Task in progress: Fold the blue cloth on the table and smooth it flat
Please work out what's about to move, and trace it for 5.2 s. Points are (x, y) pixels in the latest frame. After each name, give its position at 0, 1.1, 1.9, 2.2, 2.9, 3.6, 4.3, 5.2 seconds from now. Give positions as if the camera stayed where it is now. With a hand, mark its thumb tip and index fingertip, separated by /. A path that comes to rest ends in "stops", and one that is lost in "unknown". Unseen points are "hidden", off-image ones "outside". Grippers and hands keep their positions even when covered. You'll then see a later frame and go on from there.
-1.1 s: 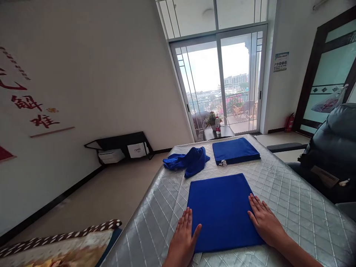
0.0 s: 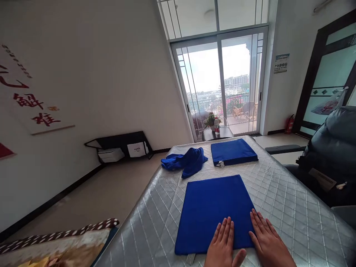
left hand: (241, 253)/(234, 223) (208, 263)/(208, 230) (204, 200)/(199, 189) (196, 200)/(190, 191) (195, 199)/(188, 190) (243, 184)/(239, 175) (198, 187)/(194, 181) (195, 188)/(191, 181)
right hand: (250, 233)/(248, 216) (239, 199)/(238, 189) (239, 199)/(240, 188) (239, 199)/(239, 188) (235, 185)/(236, 176) (238, 189)/(234, 178) unknown

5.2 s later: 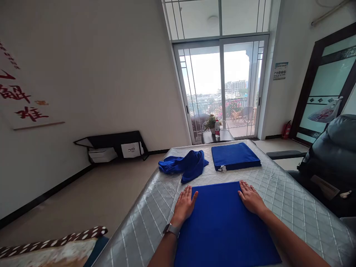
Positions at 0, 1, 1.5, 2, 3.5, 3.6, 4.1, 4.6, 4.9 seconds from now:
flat folded blue cloth: (221, 220) (221, 220) (221, 220) (221, 220) (222, 216) (221, 216) (219, 211) (218, 211) (215, 211)
left hand: (196, 194)/(192, 186) (247, 194)/(241, 185) (206, 194)/(201, 187) (195, 192)/(192, 187) unknown
right hand: (239, 192)/(240, 183) (242, 195)/(239, 184) (240, 192)/(240, 183) (240, 191)/(239, 182) (243, 180)/(244, 182) (243, 180)/(244, 181) (240, 175)/(241, 177) (241, 175)/(240, 175) (234, 184)/(235, 177)

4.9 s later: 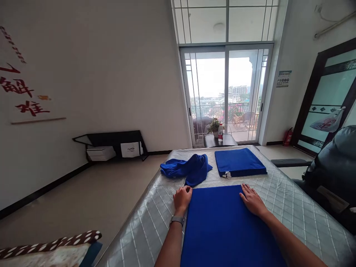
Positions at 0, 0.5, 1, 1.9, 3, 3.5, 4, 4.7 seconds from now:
left hand: (191, 189)/(191, 190) (192, 189)/(192, 190) (244, 192)/(241, 188) (206, 197)/(199, 190) (206, 198)/(200, 190) (253, 205)/(246, 194) (218, 207)/(211, 196) (207, 210)/(197, 200)
right hand: (241, 193)/(241, 185) (243, 195)/(244, 186) (245, 196)/(244, 187) (244, 196)/(244, 186) (245, 202)/(246, 192) stops

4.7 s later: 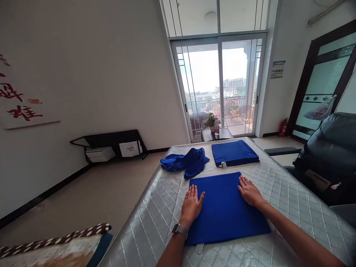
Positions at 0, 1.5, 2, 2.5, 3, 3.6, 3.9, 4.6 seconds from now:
left hand: (204, 194)/(195, 187) (215, 199)/(207, 189) (204, 201)/(195, 192) (203, 201)/(195, 192) (231, 206)/(224, 193) (220, 208)/(213, 196) (202, 214)/(194, 201) (206, 215)/(198, 201)
right hand: (239, 188)/(239, 179) (242, 193)/(242, 184) (241, 194)/(241, 184) (244, 202)/(244, 190) (245, 201)/(244, 190) (245, 201)/(245, 190) (245, 201)/(244, 190) (248, 214)/(249, 201)

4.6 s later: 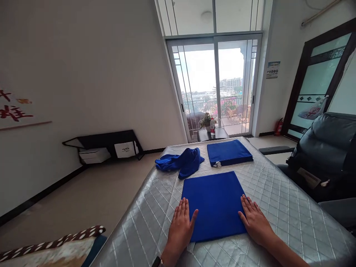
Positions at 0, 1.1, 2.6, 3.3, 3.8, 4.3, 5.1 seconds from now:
left hand: (198, 214)/(191, 201) (196, 231)/(188, 213) (222, 247)/(217, 222) (191, 254)/(185, 234) unknown
right hand: (239, 212)/(241, 199) (242, 213)/(240, 200) (245, 230)/(244, 214) (246, 229)/(245, 212) (245, 223)/(243, 209) (237, 203)/(237, 191) (239, 203)/(238, 192)

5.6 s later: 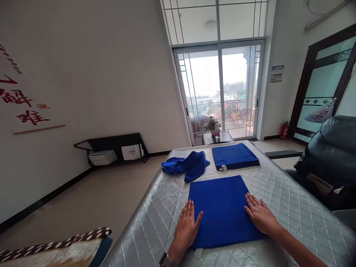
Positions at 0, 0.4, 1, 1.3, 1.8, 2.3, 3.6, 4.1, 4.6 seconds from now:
left hand: (202, 213)/(193, 202) (201, 214)/(193, 202) (203, 213)/(194, 200) (239, 208)/(233, 194) (225, 195)/(218, 187) (202, 195)/(193, 188) (244, 193)/(239, 184) (230, 185)/(225, 178) (200, 187)/(194, 182)
right hand: (246, 208)/(245, 196) (239, 193)/(239, 184) (241, 192)/(241, 184) (242, 193)/(241, 185) (242, 193)/(241, 184) (242, 193)/(241, 184) (240, 186)/(238, 177) stops

